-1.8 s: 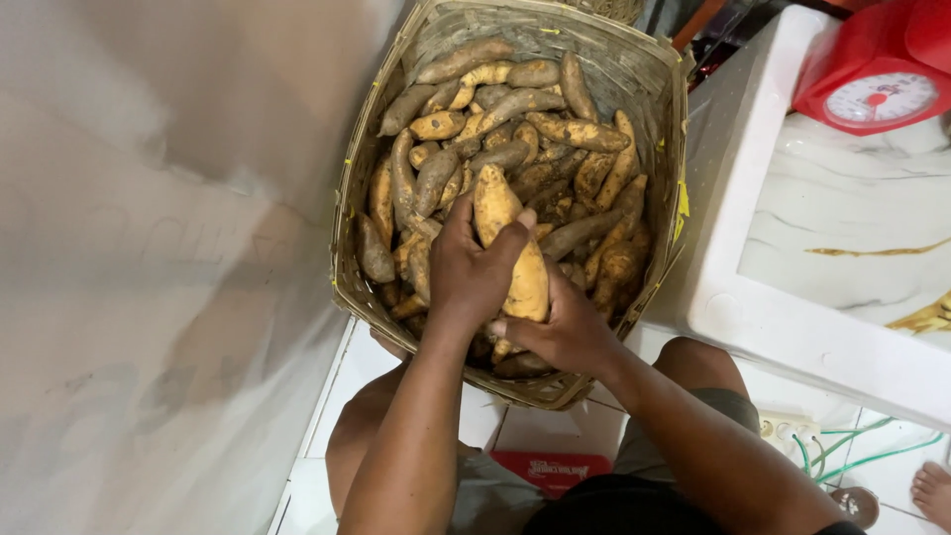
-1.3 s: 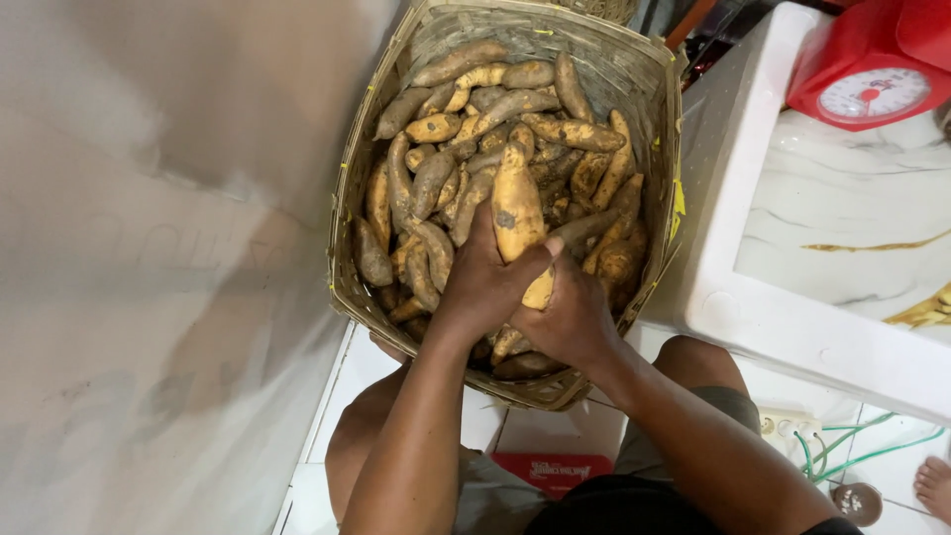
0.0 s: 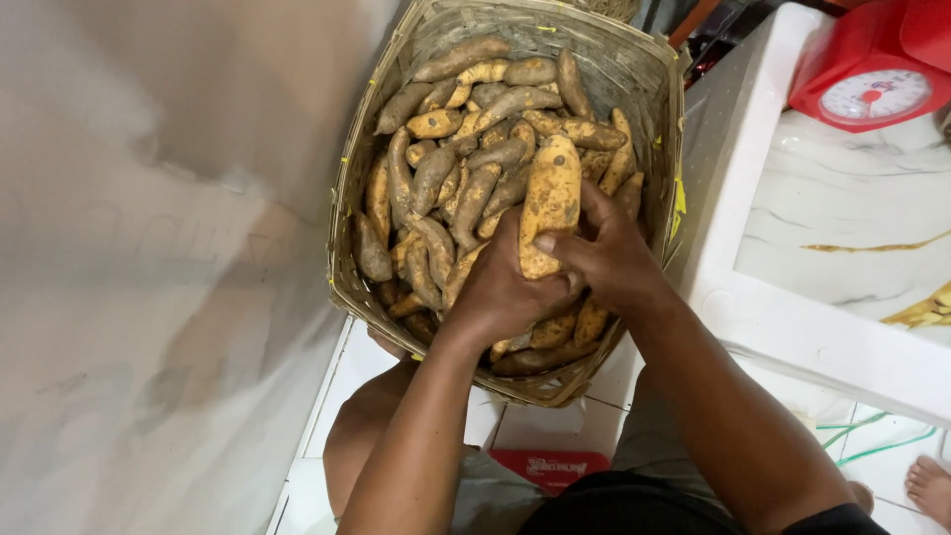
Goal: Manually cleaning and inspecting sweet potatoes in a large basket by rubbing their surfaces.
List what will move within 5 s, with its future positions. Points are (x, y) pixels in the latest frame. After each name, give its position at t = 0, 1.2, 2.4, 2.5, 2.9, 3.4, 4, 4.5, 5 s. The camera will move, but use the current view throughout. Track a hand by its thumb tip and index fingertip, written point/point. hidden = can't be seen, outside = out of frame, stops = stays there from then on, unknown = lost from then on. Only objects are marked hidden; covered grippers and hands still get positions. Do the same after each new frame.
large yellow sweet potato: (550, 208) (528, 196) (519, 210) (519, 209) (522, 202) stops
left hand: (581, 282)/(546, 212) (555, 261)/(512, 208) (477, 207)/(508, 206) (467, 215)/(497, 213) (482, 213)/(510, 217) (482, 211)/(502, 212) (487, 211)/(503, 202) (481, 200)/(521, 215) (475, 209)/(501, 211)
right hand: (531, 251)/(539, 189) (493, 200)/(503, 182) (542, 129)/(505, 153) (488, 190)/(516, 147) (487, 235)/(499, 183) (504, 144)/(499, 170) (517, 138)/(507, 166) (497, 217)/(507, 196) (506, 168)/(503, 163)

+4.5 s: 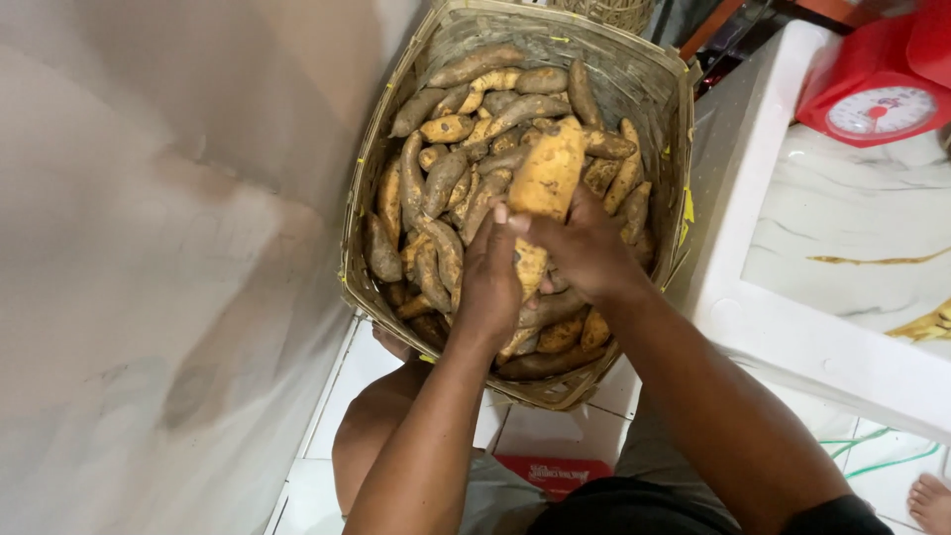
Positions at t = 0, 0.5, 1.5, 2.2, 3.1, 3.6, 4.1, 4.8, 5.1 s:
large yellow sweet potato: (539, 207) (536, 207) (544, 206) (531, 192) (512, 196) (525, 210) (527, 194) (528, 202) (532, 190)
left hand: (496, 202)/(533, 218) (488, 211)/(511, 214) (510, 205)/(508, 185) (510, 208)/(516, 210) (469, 208)/(504, 205) (482, 210)/(526, 218) (521, 221)/(505, 203) (485, 203)/(541, 226) (494, 216)/(527, 228)
right hand: (510, 219)/(519, 200) (523, 171)/(517, 166) (577, 122)/(512, 174) (502, 205)/(509, 177) (490, 215)/(499, 193) (512, 169)/(504, 166) (520, 131)/(515, 149) (532, 159)/(524, 158) (492, 208)/(504, 199)

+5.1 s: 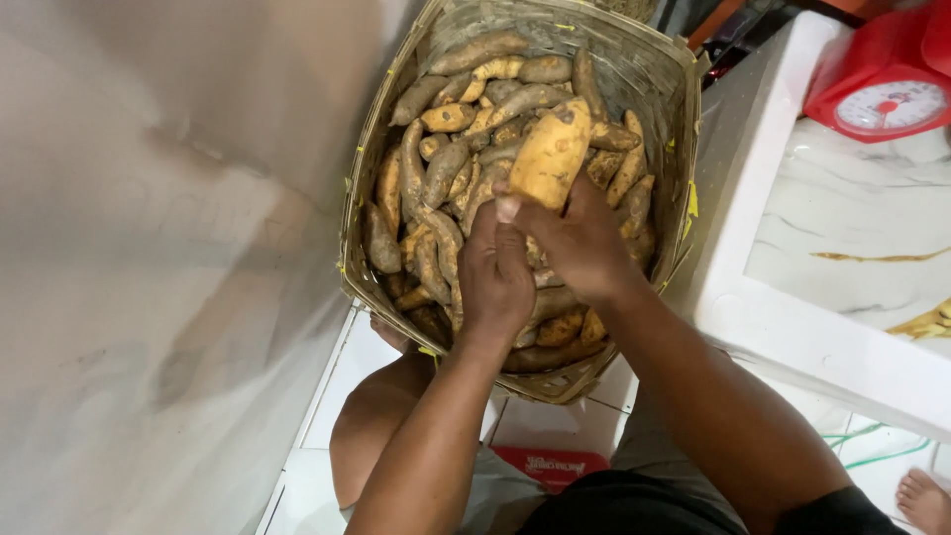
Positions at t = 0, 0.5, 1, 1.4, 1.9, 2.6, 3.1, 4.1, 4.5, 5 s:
large yellow sweet potato: (539, 181) (558, 183) (545, 197) (555, 191) (546, 186) (559, 187) (541, 208) (534, 182) (536, 196) (537, 186)
left hand: (501, 208)/(532, 220) (557, 232)/(528, 209) (499, 201)/(519, 209) (540, 205)/(540, 203) (517, 212)/(528, 200) (529, 219)/(538, 198) (494, 193)/(531, 196) (547, 221)/(501, 195) (485, 192)/(532, 208) (527, 210)/(520, 207)
right hand: (498, 200)/(510, 190) (590, 94)/(552, 115) (513, 235)/(535, 172) (573, 95)/(530, 152) (526, 152)/(520, 161) (535, 186)/(545, 183) (514, 188)/(522, 178) (526, 132)/(507, 166) (518, 169)/(519, 174) (526, 117)/(519, 147)

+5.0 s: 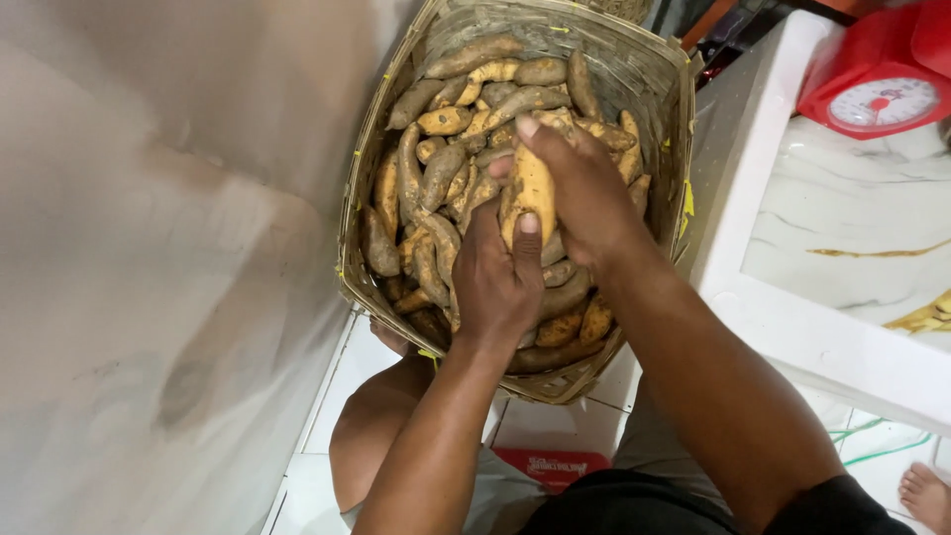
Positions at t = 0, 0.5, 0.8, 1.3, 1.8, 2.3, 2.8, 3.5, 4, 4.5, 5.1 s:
large yellow sweet potato: (533, 186) (542, 187) (539, 210) (549, 191) (536, 186) (533, 192) (542, 191) (546, 182) (546, 185) (529, 190) (535, 200)
left hand: (524, 210)/(517, 207) (531, 224)/(517, 198) (494, 208)/(506, 209) (559, 222)/(530, 205) (517, 211)/(525, 210) (489, 189)/(516, 194) (550, 220)/(521, 212) (557, 219)/(536, 212) (534, 218)/(530, 214) (495, 202)/(528, 202) (488, 202)/(507, 203)
right hand: (522, 118)/(515, 148) (549, 103)/(521, 135) (534, 156)/(517, 159) (557, 101)/(526, 151) (510, 174)/(508, 168) (509, 169)/(513, 168) (549, 92)/(530, 131) (548, 117)/(526, 138) (519, 139)/(530, 150) (495, 204)/(505, 171) (502, 187)/(523, 136)

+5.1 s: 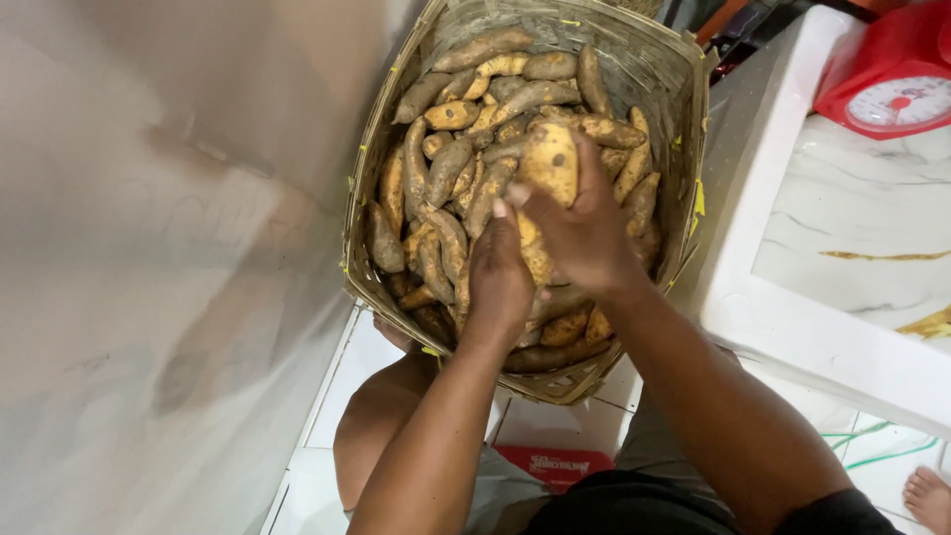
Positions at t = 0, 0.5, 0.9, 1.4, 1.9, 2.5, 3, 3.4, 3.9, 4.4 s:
large yellow sweet potato: (544, 201) (556, 183) (547, 196) (548, 207) (564, 224) (574, 225) (557, 239) (541, 230) (553, 235) (568, 247)
left hand: (496, 202)/(515, 203) (554, 221)/(529, 194) (510, 208)/(529, 198) (514, 201)/(537, 204) (564, 221)/(555, 221) (584, 245)/(562, 235) (519, 206)/(571, 242) (496, 214)/(520, 221) (519, 220)/(516, 200) (570, 213)/(553, 205)
right hand: (511, 186)/(533, 135) (544, 114)/(536, 147) (516, 206)/(523, 172) (529, 203)/(541, 165) (603, 129)/(552, 157) (598, 129)/(558, 156) (532, 217)/(558, 174) (579, 133)/(546, 167) (546, 168)/(543, 171) (578, 126)/(563, 157)

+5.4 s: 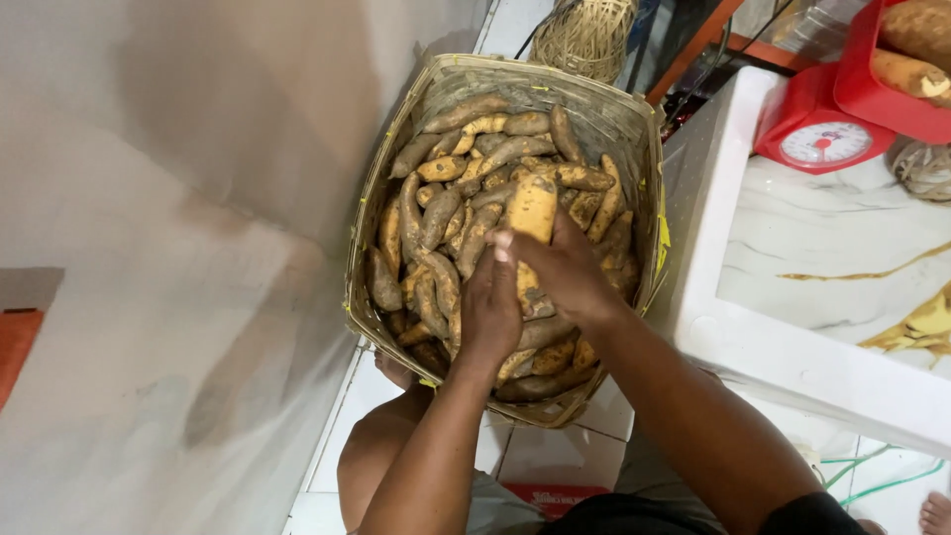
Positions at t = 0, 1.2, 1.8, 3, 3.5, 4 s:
large yellow sweet potato: (530, 242) (508, 244) (513, 249) (507, 233) (512, 239) (520, 239)
left hand: (496, 245)/(516, 244) (477, 241)/(512, 256) (478, 239)/(524, 258) (482, 249)/(500, 241) (499, 247)/(505, 242) (500, 243)/(502, 241)
right hand: (498, 241)/(509, 220) (516, 234)/(516, 224) (503, 238)/(519, 209) (481, 222)/(515, 182) (506, 195)/(500, 199) (536, 143)/(497, 196)

